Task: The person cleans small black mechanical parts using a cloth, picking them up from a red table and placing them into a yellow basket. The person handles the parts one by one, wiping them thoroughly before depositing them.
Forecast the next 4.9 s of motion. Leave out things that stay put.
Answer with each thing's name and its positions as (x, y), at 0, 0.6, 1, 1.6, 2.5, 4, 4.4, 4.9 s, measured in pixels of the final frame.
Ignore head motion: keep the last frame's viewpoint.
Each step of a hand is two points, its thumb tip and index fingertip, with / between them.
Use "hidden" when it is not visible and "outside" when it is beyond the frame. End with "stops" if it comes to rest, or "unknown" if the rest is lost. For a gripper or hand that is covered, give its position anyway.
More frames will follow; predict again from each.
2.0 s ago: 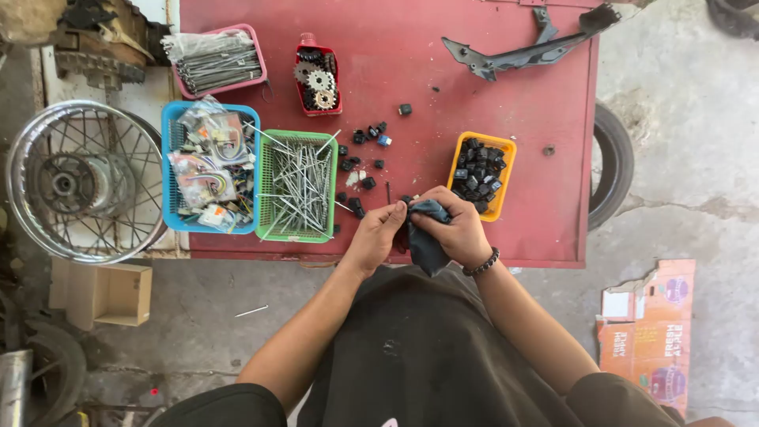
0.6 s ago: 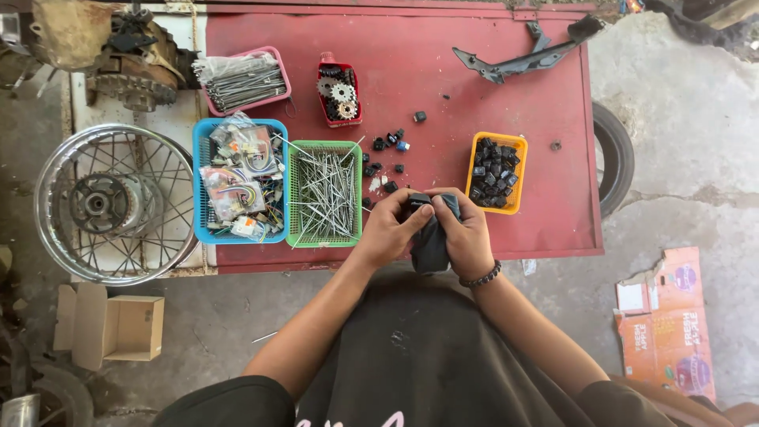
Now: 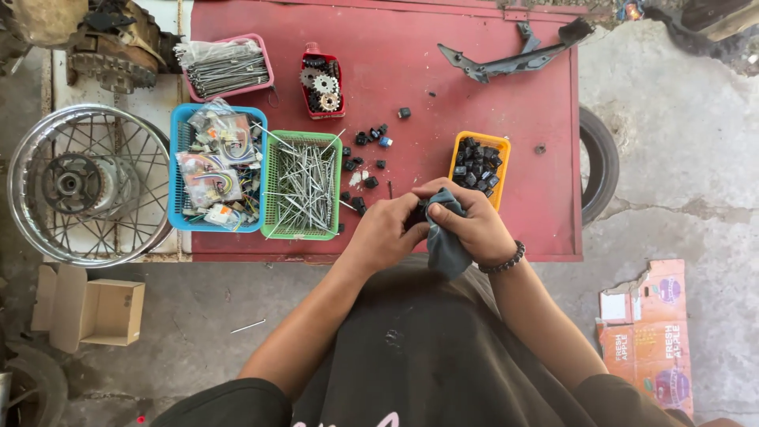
blue-grey cloth: (446, 237) (450, 231) (441, 228) (432, 233) (485, 231) (449, 225) (469, 254) (483, 233)
small black part: (420, 209) (427, 195) (405, 185) (414, 208) hidden hidden hidden hidden
small black part: hidden hidden hidden hidden (428, 181) (438, 188) (458, 214) hidden
left hand: (438, 228)/(415, 223) (444, 206)/(426, 197) (413, 192)/(415, 172) (417, 215)/(427, 199) (481, 224)/(469, 211) (426, 196)/(439, 204) (446, 216)/(456, 229) (480, 200)/(473, 214)
right hand: (427, 204)/(417, 195) (439, 197)/(435, 193) (452, 181)/(445, 188) (423, 201)/(427, 182) (497, 190)/(495, 202) (436, 199)/(433, 186) (454, 218)/(452, 219) (497, 195)/(492, 203)

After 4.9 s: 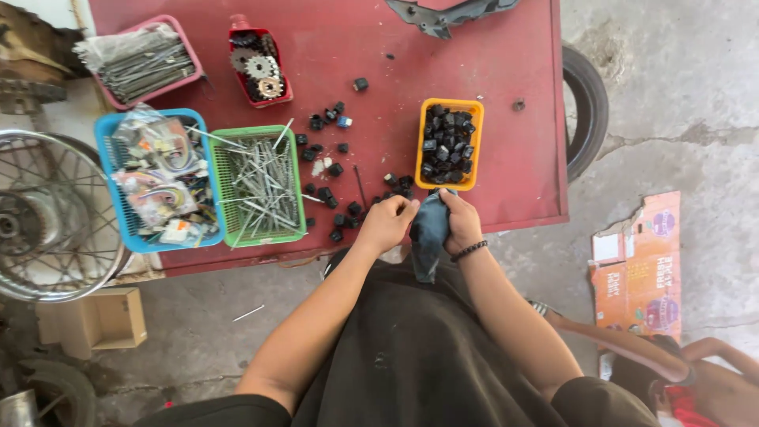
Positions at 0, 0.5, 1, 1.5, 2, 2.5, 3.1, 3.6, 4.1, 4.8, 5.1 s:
blue-grey cloth: (429, 232) (432, 188) (425, 195) (385, 235) (349, 283) (381, 287) (419, 284) (434, 251) (412, 269) (445, 261) (427, 270)
small black part: (390, 179) (390, 179) (409, 167) (370, 205) (336, 245) (362, 262) (384, 252) (402, 244) (402, 265) (427, 273) (415, 262)
left hand: (417, 204)/(413, 216) (405, 173)/(398, 173) (401, 167)/(408, 164) (358, 196)/(382, 201) (332, 222)/(358, 234) (358, 245)/(373, 256) (388, 231)/(406, 249) (403, 240)/(413, 220) (407, 256)/(408, 240) (434, 270)/(436, 244) (433, 268)/(423, 246)
right hand: (442, 190)/(439, 197) (434, 156)/(433, 160) (426, 166)/(425, 169) (369, 209)/(378, 209) (330, 256)/(337, 225) (361, 253)/(366, 259) (428, 219)/(391, 222) (462, 224)/(442, 203) (441, 241)/(409, 232) (501, 211)/(436, 213) (430, 233)/(420, 221)

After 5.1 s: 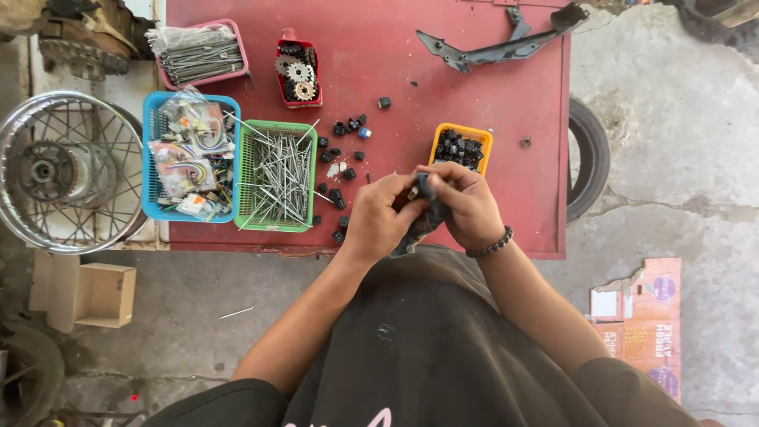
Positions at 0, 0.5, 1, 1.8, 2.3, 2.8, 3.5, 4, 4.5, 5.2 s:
blue-grey cloth: (425, 213) (415, 206) (407, 202) (453, 205) (439, 198) (426, 190) (418, 203) (435, 211) (503, 200) (435, 191)
small black part: (416, 190) (407, 196) (394, 185) (458, 169) (448, 170) hidden hidden hidden hidden hidden
small black part: (358, 155) (358, 155) (358, 155) (358, 155) (358, 155) (409, 154) (413, 174) (428, 189) (505, 175) hidden
left hand: (430, 203)/(423, 182) (420, 211)/(415, 188) (403, 197)/(410, 180) (458, 168)/(458, 160) (404, 168)/(393, 165) (405, 165)/(408, 164) (409, 173)/(419, 177) (423, 193)/(431, 187) (483, 179)/(478, 186) (402, 176)/(392, 168)
right hand: (430, 180)/(423, 172) (412, 200)/(421, 195) (405, 185)/(404, 170) (464, 171)/(457, 168) (453, 173)/(442, 180) (435, 169)/(427, 170) (416, 188)/(420, 178) (444, 188)/(439, 184) (489, 194)/(484, 177) (439, 173)/(437, 174)

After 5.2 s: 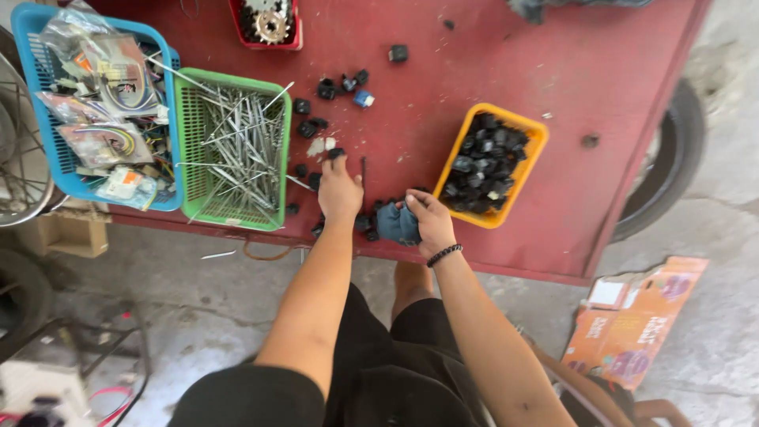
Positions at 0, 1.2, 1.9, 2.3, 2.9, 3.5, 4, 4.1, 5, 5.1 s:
blue-grey cloth: (397, 222) outside outside outside outside outside outside outside (489, 207) (472, 221)
small black part: (336, 155) outside outside outside outside outside outside outside hidden hidden
small black part: (302, 203) (302, 203) (302, 203) (302, 203) (302, 203) (302, 203) (302, 203) (302, 203) (350, 187) (357, 184)
left hand: (357, 178)/(345, 161) outside outside outside outside outside outside outside (377, 181)/(361, 172) (370, 187)/(351, 177)
right hand: (408, 195)/(408, 191) outside outside outside outside outside outside outside (510, 182)/(501, 186) (487, 192)/(482, 193)

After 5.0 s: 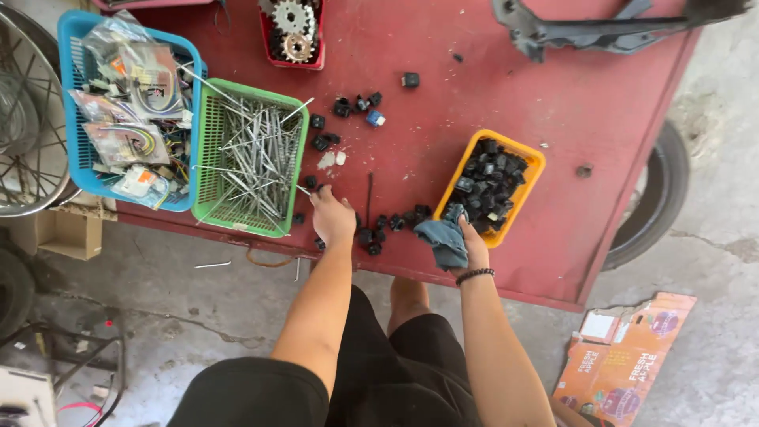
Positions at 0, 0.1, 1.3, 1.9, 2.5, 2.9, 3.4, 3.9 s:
blue-grey cloth: (445, 238) (429, 249) outside outside outside outside outside (482, 278)
small black part: (330, 203) (333, 205) (337, 362) (407, 403) (409, 382) (360, 378) (413, 360) (497, 223)
left hand: (348, 205)/(335, 194) (341, 209)/(326, 198) outside outside outside outside outside (487, 231)/(484, 232)
right hand: (463, 218)/(457, 220) (443, 224)/(440, 225) outside outside outside outside outside (522, 239)/(511, 241)

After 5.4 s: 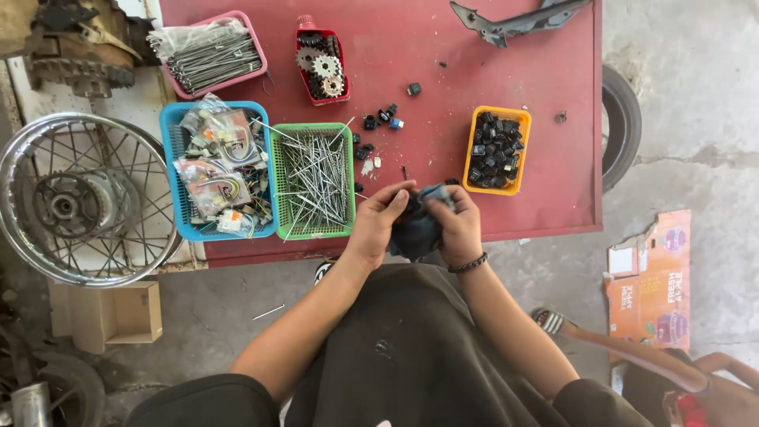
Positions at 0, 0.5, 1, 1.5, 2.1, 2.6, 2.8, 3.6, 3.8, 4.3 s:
blue-grey cloth: (419, 225) (440, 231) (469, 251) (463, 228) (417, 253) (432, 244) (457, 228) (465, 174) (466, 188) (453, 232)
small black part: (412, 199) (424, 197) (447, 206) (420, 189) (406, 210) (428, 199) (454, 190) (490, 167) (495, 182) hidden
small black part: (351, 203) (351, 203) (351, 203) (351, 203) (351, 203) (351, 203) (351, 203) (372, 200) (373, 196) (439, 216)
left hand: (404, 195)/(408, 184) (420, 203)/(420, 193) (451, 212)/(455, 206) (433, 207)/(424, 186) (412, 240)/(400, 198) (431, 209)/(428, 201) (463, 191)/(459, 185) (378, 203)/(368, 201) (377, 200)/(372, 196) (438, 219)/(438, 206)
right hand: (427, 199)/(432, 195) (440, 216)/(438, 197) (461, 240)/(469, 225) (459, 209)/(476, 205) (412, 220)/(408, 213) (429, 223)/(427, 204) (456, 200)/(456, 201) (484, 155)/(475, 161) (486, 170)/(476, 174) (462, 197)/(439, 197)

